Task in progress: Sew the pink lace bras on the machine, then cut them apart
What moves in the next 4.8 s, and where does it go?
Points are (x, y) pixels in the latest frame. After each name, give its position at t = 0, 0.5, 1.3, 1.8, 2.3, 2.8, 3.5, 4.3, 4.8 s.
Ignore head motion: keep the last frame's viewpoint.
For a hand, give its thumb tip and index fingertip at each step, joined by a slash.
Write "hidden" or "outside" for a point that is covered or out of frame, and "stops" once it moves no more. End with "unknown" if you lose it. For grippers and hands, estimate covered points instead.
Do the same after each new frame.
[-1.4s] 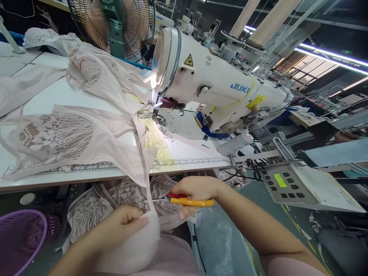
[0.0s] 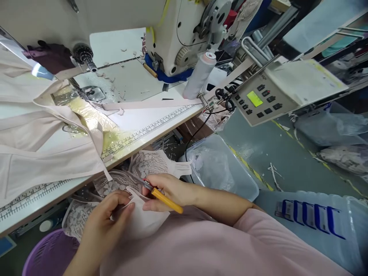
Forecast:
red and yellow scissors: (155, 192) (156, 192) (142, 189) (163, 190) (164, 202) (160, 198) (163, 191) (169, 199) (171, 197)
pink lace bra: (135, 217) (138, 214) (139, 213) (136, 214) (129, 219) (127, 216) (142, 207) (137, 206) (136, 207)
left hand: (132, 204)/(131, 209) (137, 201)/(139, 208) (149, 216)/(150, 227) (131, 204)/(129, 207) (123, 206)/(122, 204) unknown
right hand: (141, 210)/(155, 194) (141, 208)/(156, 193) (156, 196)/(151, 187) (152, 210)/(165, 192) (152, 210)/(164, 200) (148, 206)/(160, 200) (148, 210)/(163, 194) (167, 228)/(174, 204) (165, 220)/(176, 201)

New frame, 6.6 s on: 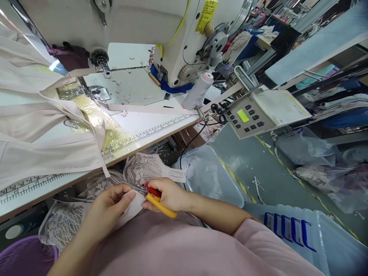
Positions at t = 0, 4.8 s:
red and yellow scissors: (151, 197) (164, 201)
pink lace bra: (40, 144) (102, 227)
right hand: (142, 209)/(157, 196) (152, 234)/(157, 213)

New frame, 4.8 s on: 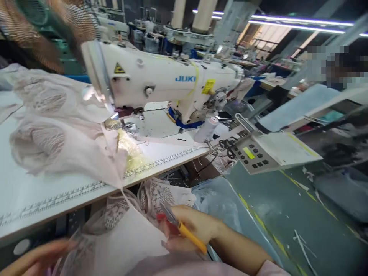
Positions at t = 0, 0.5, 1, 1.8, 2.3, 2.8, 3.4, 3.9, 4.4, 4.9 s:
red and yellow scissors: (178, 225) (176, 208) (151, 209) (150, 222) (159, 211) (159, 214) (169, 211) (175, 211) (163, 215) (169, 205)
pink lace bra: (124, 242) (119, 253) (108, 271) (135, 251) (142, 233) (143, 230) (141, 230) (141, 229) (138, 237) (144, 235)
right hand: (168, 256)/(172, 238) (174, 237)/(174, 221) (152, 237)/(161, 210) (141, 249)/(148, 233) (151, 223)/(159, 219) (153, 224)/(162, 216) (160, 222)/(168, 211) (163, 217)/(174, 209) (163, 225)/(163, 213) (156, 226)/(160, 214)

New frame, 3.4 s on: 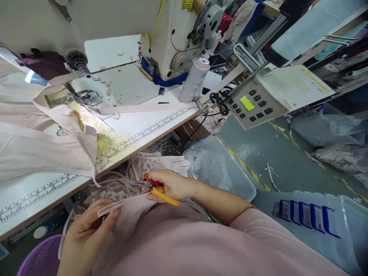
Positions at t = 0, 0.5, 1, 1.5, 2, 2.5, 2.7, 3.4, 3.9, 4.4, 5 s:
red and yellow scissors: (154, 189) (160, 188) (148, 195) (153, 184) (142, 197) (141, 195) (142, 197) (156, 200) (164, 201) (164, 199) (155, 195)
pink lace bra: (124, 217) (124, 215) (119, 228) (127, 222) (122, 228) (119, 231) (119, 232) (119, 228) (117, 232) (116, 231) (121, 224)
left hand: (122, 209)/(120, 212) (110, 210)/(106, 207) (122, 224)/(122, 208) (131, 209)/(131, 206) (126, 214)/(126, 212) (121, 212)/(118, 212) (120, 213)/(116, 217) (127, 211)/(126, 220) (127, 211)/(122, 220) (127, 211)/(121, 220) (125, 210)/(124, 217)
right hand: (146, 202)/(154, 189) (146, 198)/(159, 186) (149, 204)/(147, 194) (138, 212)/(144, 195) (132, 224)/(135, 201) (130, 225)/(140, 198) (128, 230)/(137, 202) (158, 238)/(160, 209) (163, 230)/(171, 202) (162, 222)/(172, 200) (144, 227)/(163, 192)

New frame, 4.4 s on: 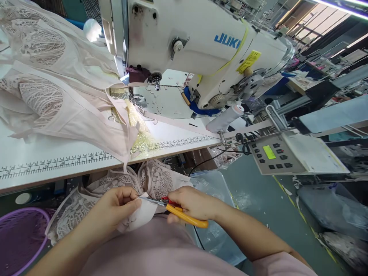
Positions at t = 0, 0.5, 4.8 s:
red and yellow scissors: (171, 207) (172, 198) (136, 138)
pink lace bra: (132, 215) (133, 211) (121, 188)
pink lace bra: (63, 111) (63, 111) (73, 117)
left hand: (147, 200)/(136, 207) (144, 199)/(137, 207) (26, 73)/(1, 68)
right hand: (165, 228)/(178, 211) (158, 221)/(177, 198) (138, 144)/(143, 138)

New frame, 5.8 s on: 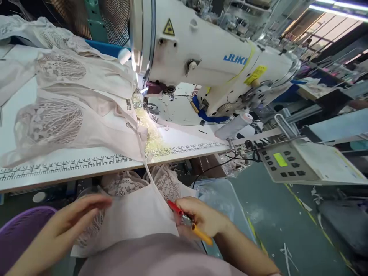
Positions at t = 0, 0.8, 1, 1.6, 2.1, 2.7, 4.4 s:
red and yellow scissors: (189, 222) (193, 216) (180, 193) (165, 183) (170, 196) (173, 191) (183, 191)
pink lace bra: (124, 219) (120, 225) (121, 227) (117, 234) (148, 209) (151, 200) (152, 206)
left hand: (109, 207)/(117, 197) (148, 209)/(138, 221) (145, 206)/(134, 220) (136, 211)/(127, 227) (148, 200)/(153, 198) (150, 193)/(149, 197) (144, 200)/(136, 196)
right hand: (181, 233)/(182, 226) (200, 257)/(181, 224) (179, 217)/(185, 201) (161, 205)/(172, 187) (158, 216)/(158, 203) (161, 198)/(167, 195) (173, 204)/(177, 197)

